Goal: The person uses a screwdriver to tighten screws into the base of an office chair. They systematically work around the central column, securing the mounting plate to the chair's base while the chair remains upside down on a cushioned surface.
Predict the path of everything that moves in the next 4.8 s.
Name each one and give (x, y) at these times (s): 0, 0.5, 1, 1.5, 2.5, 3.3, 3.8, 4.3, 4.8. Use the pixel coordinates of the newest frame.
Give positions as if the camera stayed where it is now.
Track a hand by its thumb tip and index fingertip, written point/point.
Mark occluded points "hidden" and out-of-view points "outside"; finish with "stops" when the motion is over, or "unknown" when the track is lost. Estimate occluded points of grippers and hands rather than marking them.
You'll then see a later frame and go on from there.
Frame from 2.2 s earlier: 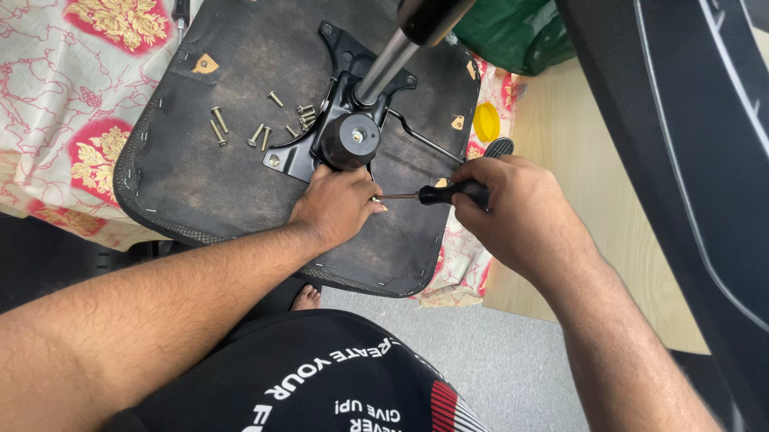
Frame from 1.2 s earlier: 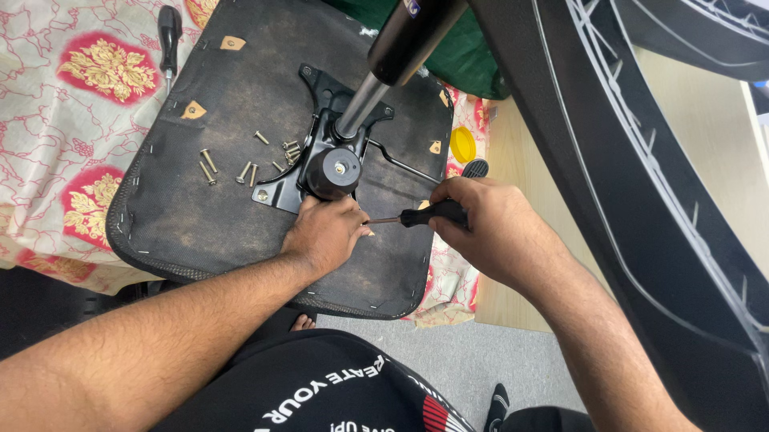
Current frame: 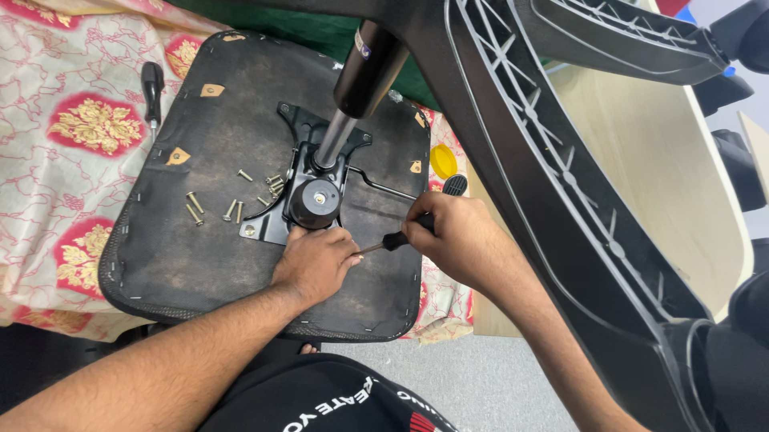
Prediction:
black-handled screwdriver: (398, 240) (402, 244) (397, 245) (391, 252) (395, 259) (400, 267) (399, 264) stops
right hand: (411, 228)/(418, 226) (418, 255)/(424, 236) (404, 239)/(427, 229) (403, 262)/(408, 243) (403, 273)/(408, 247) (409, 286)/(422, 260) (410, 283)/(422, 261) (406, 270)/(417, 254) (407, 272)/(419, 257)

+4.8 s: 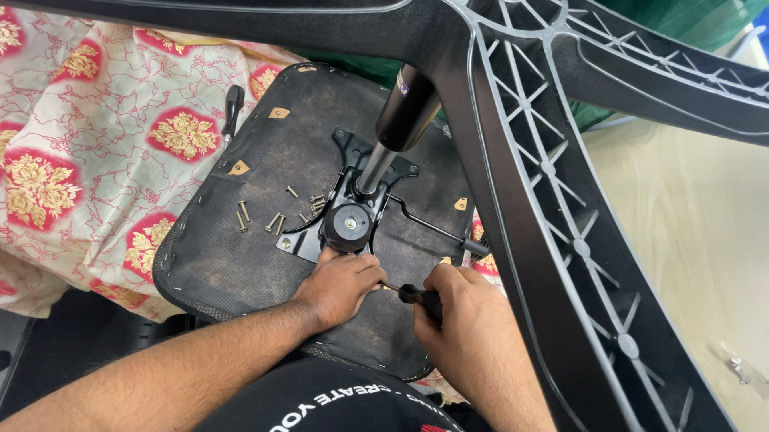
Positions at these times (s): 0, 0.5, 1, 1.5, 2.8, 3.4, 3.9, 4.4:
right hand: (421, 307)/(436, 293) (423, 304)/(438, 289) (421, 315)/(434, 307) (420, 299)/(438, 286) (427, 307)/(446, 288) (424, 302)/(440, 293) (425, 309)/(435, 281) (421, 307)/(433, 275)

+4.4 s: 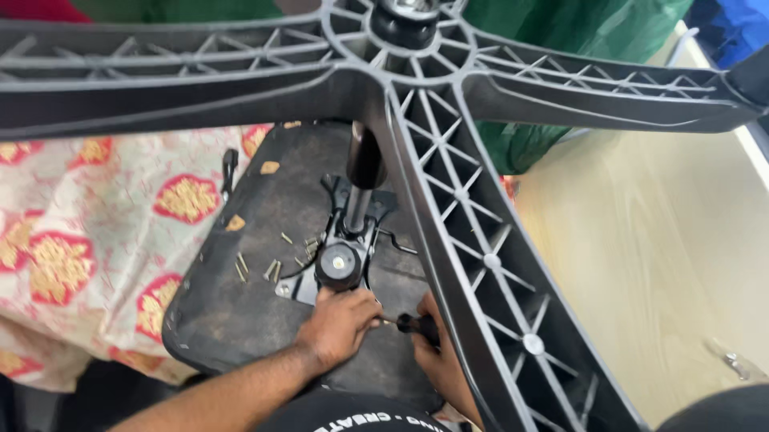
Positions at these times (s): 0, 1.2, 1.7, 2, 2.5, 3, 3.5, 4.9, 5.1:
black-handled screwdriver: (408, 323) (410, 329) (403, 336) (408, 335) (401, 333) (393, 328) (389, 324) (413, 322) (413, 323)
left hand: (379, 323)/(381, 313) (371, 321)/(376, 315) (368, 317)/(375, 314) (371, 327)/(374, 311) (369, 324)/(373, 315) (366, 315)/(369, 306) (366, 315)/(370, 307) (374, 321)/(372, 313) (373, 321)/(371, 313)
right hand: (417, 342)/(425, 309) (419, 334)/(429, 321) (411, 355)/(423, 329) (416, 353)/(428, 328) (408, 348)/(422, 328) (415, 359)/(426, 337) (419, 356)/(429, 334) (428, 332)/(438, 310) (428, 332)/(439, 310)

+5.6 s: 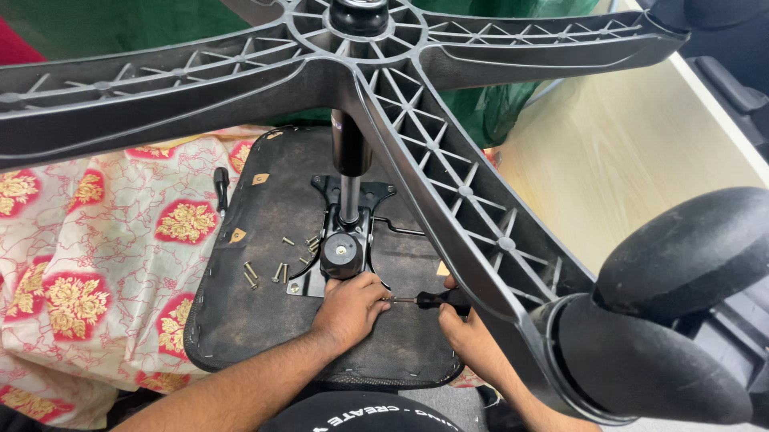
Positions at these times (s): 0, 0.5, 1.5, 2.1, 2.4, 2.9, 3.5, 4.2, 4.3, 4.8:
right hand: (443, 309)/(449, 290) (440, 307)/(449, 286) (446, 308)/(453, 281) (448, 314)/(453, 301) (449, 313)/(450, 302) (443, 311)/(451, 303) (427, 303)/(447, 278) (428, 304)/(449, 283) (428, 302)/(448, 283) (439, 300)/(450, 288)

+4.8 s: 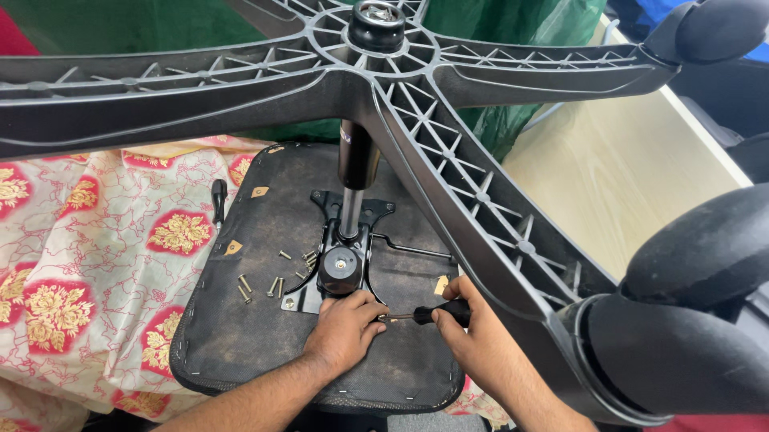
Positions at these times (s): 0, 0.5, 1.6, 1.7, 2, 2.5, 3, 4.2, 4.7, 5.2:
black-handled screwdriver: (425, 316) (423, 318) (417, 314) (419, 313) (422, 312) (433, 315) (417, 314) (409, 311) (407, 312) (414, 309)
left hand: (384, 329)/(386, 313) (386, 327)/(388, 313) (385, 319)/(388, 310) (385, 317)/(388, 308) (386, 316)/(389, 309) (392, 324)/(392, 305) (392, 314)/(392, 309) (392, 322)/(391, 310) (392, 316)/(391, 311) (394, 323)/(393, 303)
right hand: (434, 314)/(445, 302) (438, 336)/(440, 303) (422, 320)/(441, 299) (419, 313)/(442, 304) (427, 314)/(450, 300) (453, 329)/(458, 295) (432, 328)/(437, 292) (414, 317)/(433, 287) (427, 333)/(419, 299) (426, 320)/(439, 290)

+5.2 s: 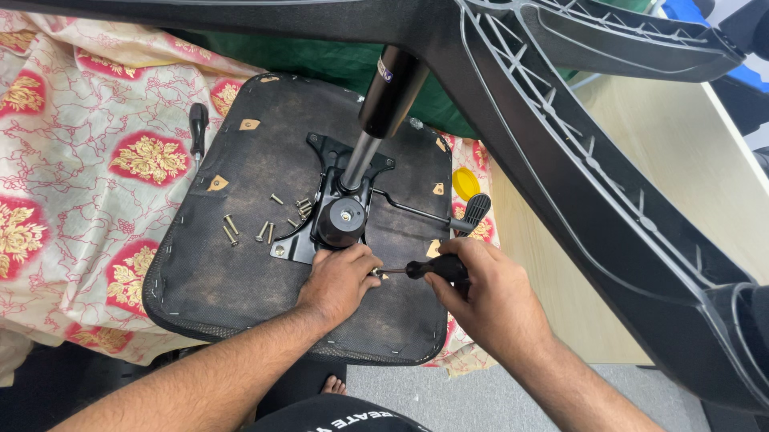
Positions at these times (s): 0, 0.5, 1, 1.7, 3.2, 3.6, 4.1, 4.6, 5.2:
black-handled screwdriver: (419, 270) (421, 273) (422, 271) (417, 269) (428, 257) (423, 262) (425, 261) (431, 273) (426, 271)
right hand: (431, 282)/(447, 254) (424, 283)/(438, 240) (428, 265)/(451, 266) (428, 274)/(446, 267) (448, 264)/(446, 244) (441, 257)/(453, 253) (440, 275)/(443, 250) (446, 272)/(450, 272) (435, 284)/(438, 268)

